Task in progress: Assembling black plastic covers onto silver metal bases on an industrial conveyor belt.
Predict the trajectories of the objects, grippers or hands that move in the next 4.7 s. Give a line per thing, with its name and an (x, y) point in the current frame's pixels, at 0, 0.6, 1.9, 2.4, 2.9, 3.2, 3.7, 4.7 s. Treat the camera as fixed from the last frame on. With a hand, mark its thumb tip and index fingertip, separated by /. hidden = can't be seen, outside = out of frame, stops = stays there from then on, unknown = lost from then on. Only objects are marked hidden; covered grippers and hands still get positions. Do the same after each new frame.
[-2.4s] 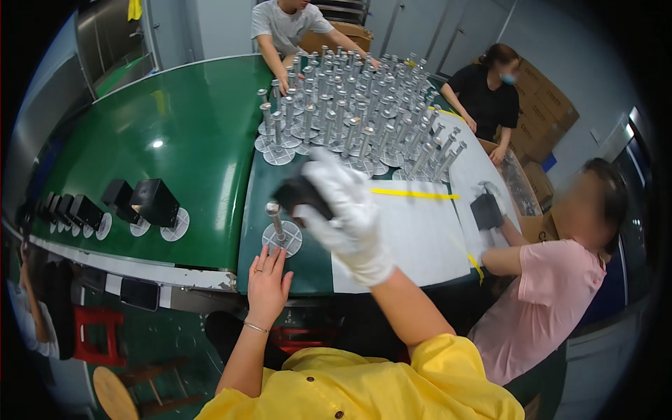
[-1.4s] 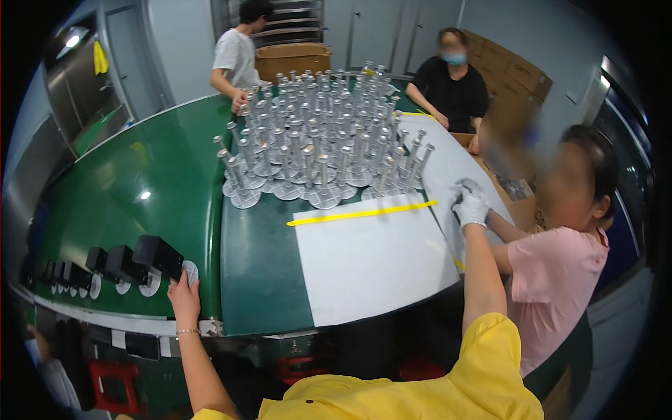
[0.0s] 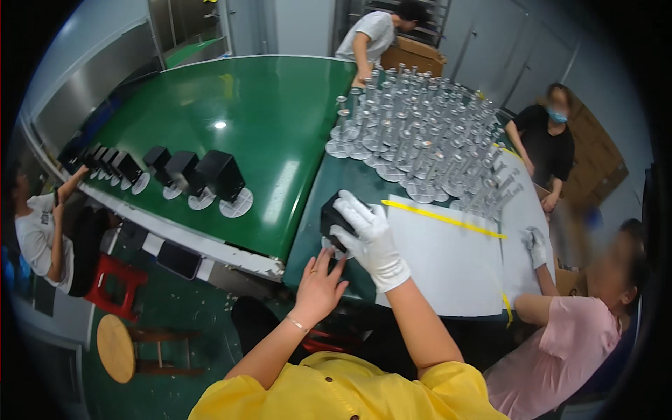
black plastic cover: (337, 218) (247, 191) (174, 171) stops
silver metal base: (336, 248) (264, 218) (190, 190) stops
left hand: (345, 284)/(344, 256) (275, 227)/(264, 225) (351, 191)/(341, 173) (362, 206)/(352, 187) (362, 206)/(352, 187) (361, 206)/(352, 188) (339, 185)/(339, 194) (454, 363)/(464, 403)
right hand: (338, 231)/(340, 204) (388, 239)/(396, 224) (393, 246)/(392, 235) (401, 239)/(399, 230) (401, 238)/(399, 229) (401, 240)/(399, 231) (387, 238)/(385, 230) (391, 238)/(391, 230)

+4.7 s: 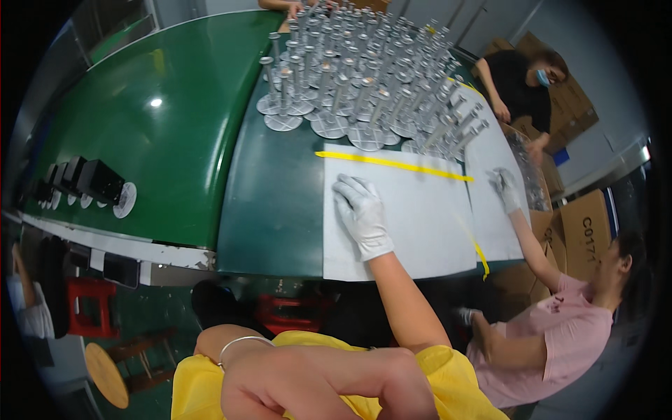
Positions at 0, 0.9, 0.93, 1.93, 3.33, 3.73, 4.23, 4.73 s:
left hand: outside (314, 167)/(311, 167) (317, 169)/(314, 169) (322, 86)/(318, 83) (319, 59)/(315, 58) (318, 64)/(316, 63) stops
right hand: (339, 195)/(337, 186) (352, 197)/(348, 188) (354, 197)/(350, 187) (341, 199)/(340, 189) (335, 202)/(334, 192) stops

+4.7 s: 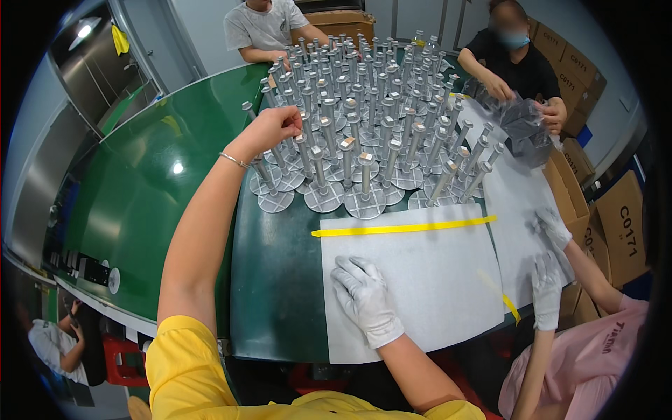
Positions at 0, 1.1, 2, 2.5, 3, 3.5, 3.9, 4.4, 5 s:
left hand: (297, 133)/(293, 130) (318, 151)/(319, 138) (296, 232)/(290, 235) (288, 232)/(285, 236) (275, 233)/(274, 245) (272, 234)/(270, 250) (269, 233)/(269, 250) (267, 233)/(264, 244) (262, 236)/(261, 239)
right hand: (339, 283)/(337, 272) (355, 272)/(350, 264) (365, 262)/(358, 253) (362, 273)/(349, 262) (342, 275)/(340, 265) unknown

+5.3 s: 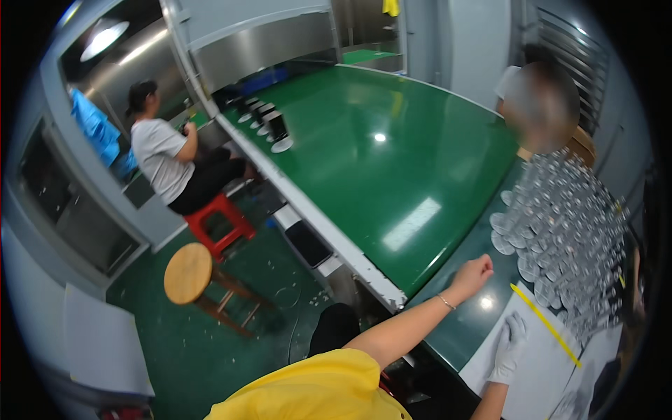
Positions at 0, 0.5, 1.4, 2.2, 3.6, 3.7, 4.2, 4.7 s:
black plastic cover: hidden hidden hidden (561, 381) (468, 278) (468, 273) (475, 277) (368, 187)
silver metal base: hidden hidden hidden hidden (474, 298) (472, 296) (491, 300) (385, 218)
left hand: (489, 270)/(486, 266) (482, 263)/(478, 260) (467, 256)/(466, 257) (465, 259)/(469, 256) (440, 330)/(453, 308) (439, 328)/(450, 307) (453, 323)/(444, 313) (362, 224)/(370, 202)
right hand: (507, 328)/(508, 318) (502, 320)/(504, 311) (493, 316)/(496, 309) (535, 347)/(545, 340) (463, 289)/(481, 264) (466, 296)/(491, 270) (487, 340)/(495, 329) (571, 357)/(585, 344)

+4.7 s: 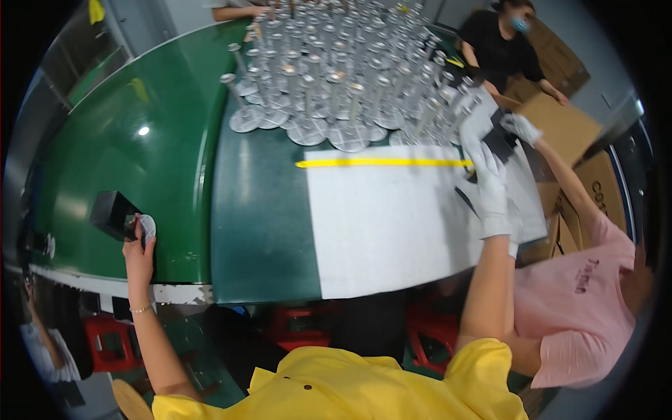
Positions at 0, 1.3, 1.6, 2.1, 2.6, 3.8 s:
black plastic cover: (116, 215) (80, 248) stops
silver metal base: (144, 228) (104, 259) stops
black plastic cover: (471, 196) (279, 219) (237, 242) (254, 198) (128, 218) (108, 221)
silver metal base: hidden (275, 223) (269, 242) (276, 224) (156, 229) (130, 238)
black plastic cover: hidden (447, 237) (447, 237) (447, 237) (433, 229) (366, 215)
left hand: (150, 239)/(138, 215) (296, 275)/(282, 245) (298, 275)/(285, 245) (289, 238)/(276, 211) (166, 236)/(151, 216) (281, 244)/(271, 217)
right hand: (463, 175)/(471, 154) (324, 198)/(336, 142) (256, 231)/(239, 206) (354, 234)/(360, 205) (413, 207)/(435, 187) (364, 211)/(373, 170)

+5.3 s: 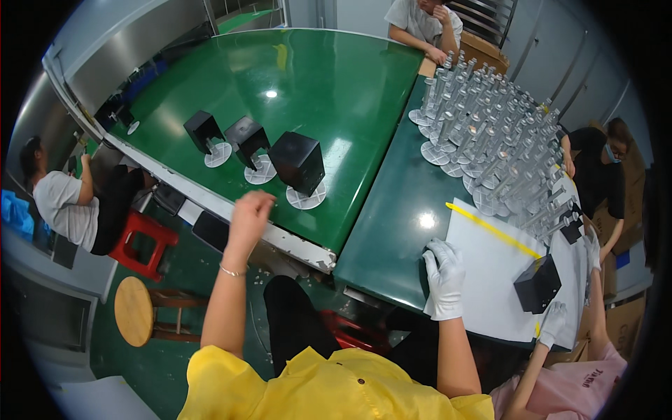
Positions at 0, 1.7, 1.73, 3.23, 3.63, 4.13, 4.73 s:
black plastic cover: (204, 131) (204, 131) (204, 131) (204, 131) (185, 123) (188, 130) (180, 125)
silver metal base: (217, 154) (217, 154) (217, 154) (198, 143) (207, 148) (200, 152) (195, 148)
black plastic cover: (248, 141) (232, 140) (232, 141) (196, 124) stops
silver metal base: (259, 169) (243, 173) (243, 173) (194, 144) stops
left hand: (269, 202)/(271, 198) (251, 179)/(251, 169) (250, 179)/(251, 170) (194, 154)/(189, 144) (207, 149)/(200, 148) (182, 167)/(180, 156) (197, 155)/(197, 140)
right hand: (428, 254)/(431, 246) (431, 258)/(432, 250) (432, 258)/(433, 249) (438, 261)/(438, 249) (441, 261)/(441, 250) (442, 261)/(440, 251) (446, 265)/(443, 254)

